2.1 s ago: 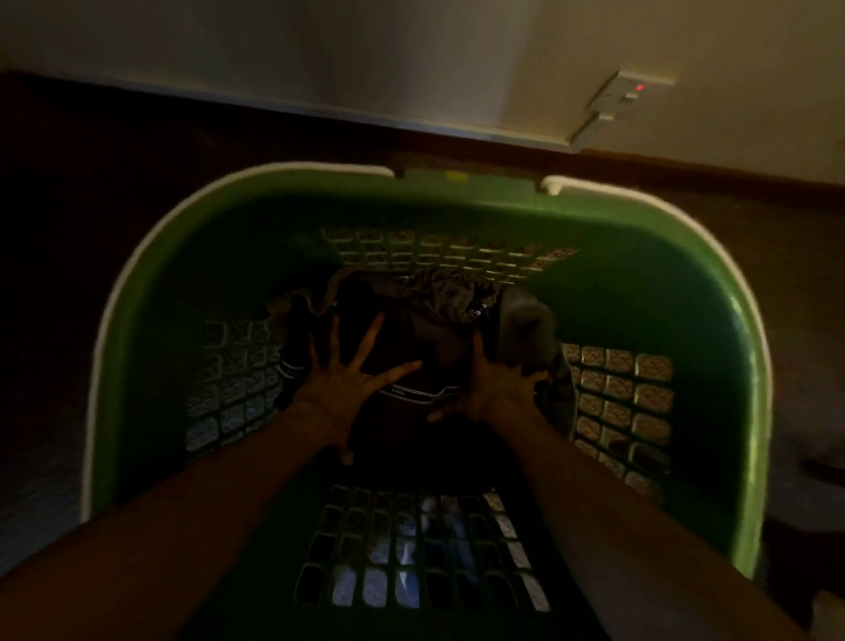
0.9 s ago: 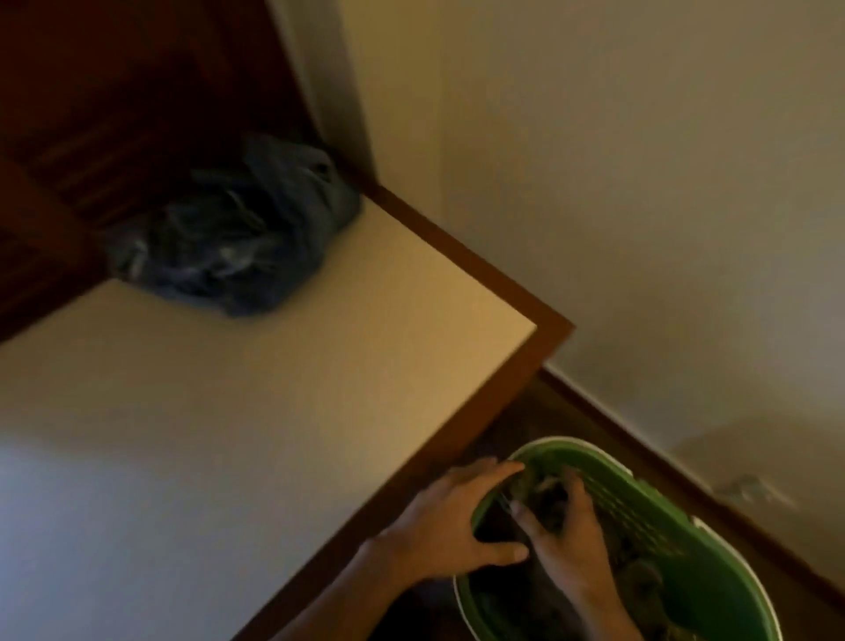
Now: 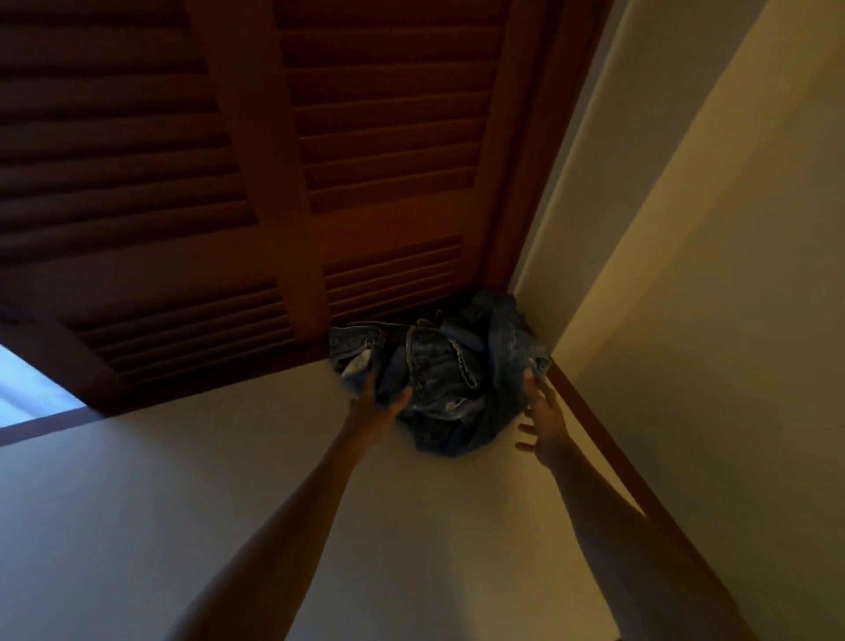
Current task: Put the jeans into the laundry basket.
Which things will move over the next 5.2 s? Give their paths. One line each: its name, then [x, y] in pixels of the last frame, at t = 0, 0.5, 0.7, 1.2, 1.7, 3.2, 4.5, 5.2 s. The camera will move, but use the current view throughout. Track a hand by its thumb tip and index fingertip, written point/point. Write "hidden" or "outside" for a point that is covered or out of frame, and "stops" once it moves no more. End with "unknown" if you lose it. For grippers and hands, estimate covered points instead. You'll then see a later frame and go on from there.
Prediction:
blue jeans: [446, 373] [471, 393] [508, 431] [518, 506] [521, 527] outside outside outside
left hand: [413, 384]/[375, 366] [477, 437]/[461, 418] [503, 502]/[499, 471] outside [560, 519]/[544, 470] outside/[599, 635] outside outside
right hand: [526, 372]/[533, 384] [534, 394]/[539, 398] [564, 450]/[549, 452] [518, 593]/[531, 528] [524, 595]/[609, 531] outside outside outside

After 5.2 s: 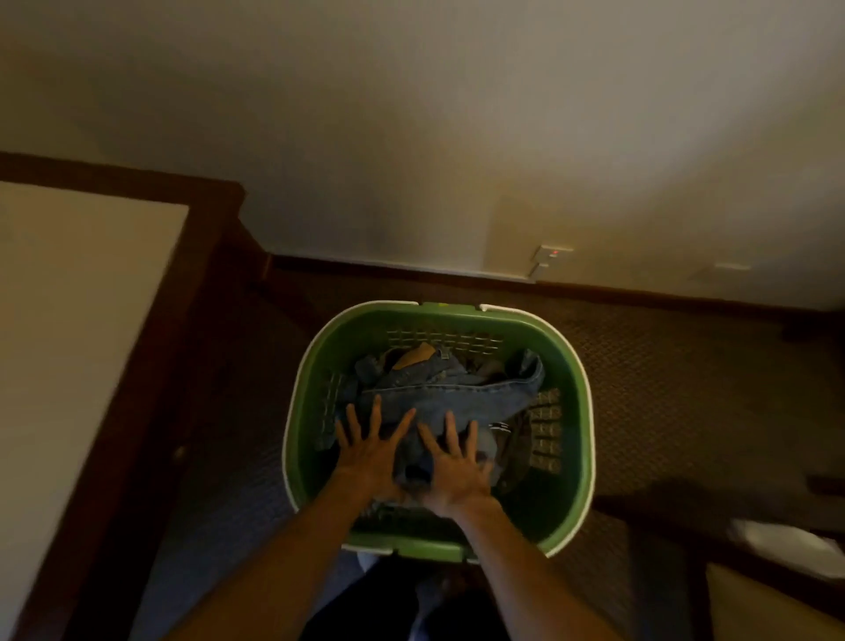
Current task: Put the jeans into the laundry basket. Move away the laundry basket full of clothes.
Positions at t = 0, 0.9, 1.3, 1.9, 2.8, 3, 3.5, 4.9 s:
green plastic laundry basket: [440, 431] [440, 431] [440, 431] [436, 422] [438, 419] [435, 447] [455, 638] hidden
blue jeans: [429, 410] [427, 406] [434, 412] [419, 415] [430, 416] [422, 429] [431, 580] outside
left hand: [417, 495]/[411, 406] [405, 440]/[389, 378] [412, 444]/[394, 377] [338, 385]/[302, 341] [299, 345]/[304, 378] [273, 345]/[280, 388] [145, 533]/[159, 592] unknown
right hand: [405, 491]/[425, 417] [433, 443]/[472, 373] [439, 439]/[474, 384] [554, 374]/[578, 390] [588, 353]/[578, 403] [613, 363]/[590, 422] [704, 426]/[686, 464] unknown

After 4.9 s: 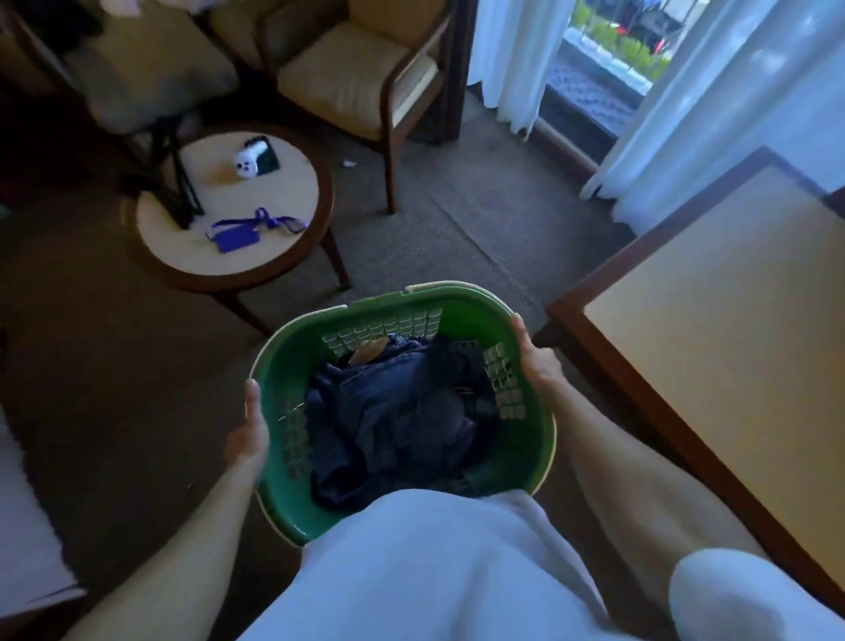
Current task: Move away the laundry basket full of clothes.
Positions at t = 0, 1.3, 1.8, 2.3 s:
green plastic laundry basket: [403, 412] [525, 82] [587, 112] [571, 149]
blue jeans: [396, 416] [516, 93] [581, 120] [574, 159]
left hand: [252, 374]/[266, 434] outside/[472, 44] [658, 48]/[607, 83] [664, 123]/[619, 141]
right hand: [516, 304]/[527, 351] [630, 94]/[598, 159] [630, 156]/[568, 206] [566, 191]/[524, 200]

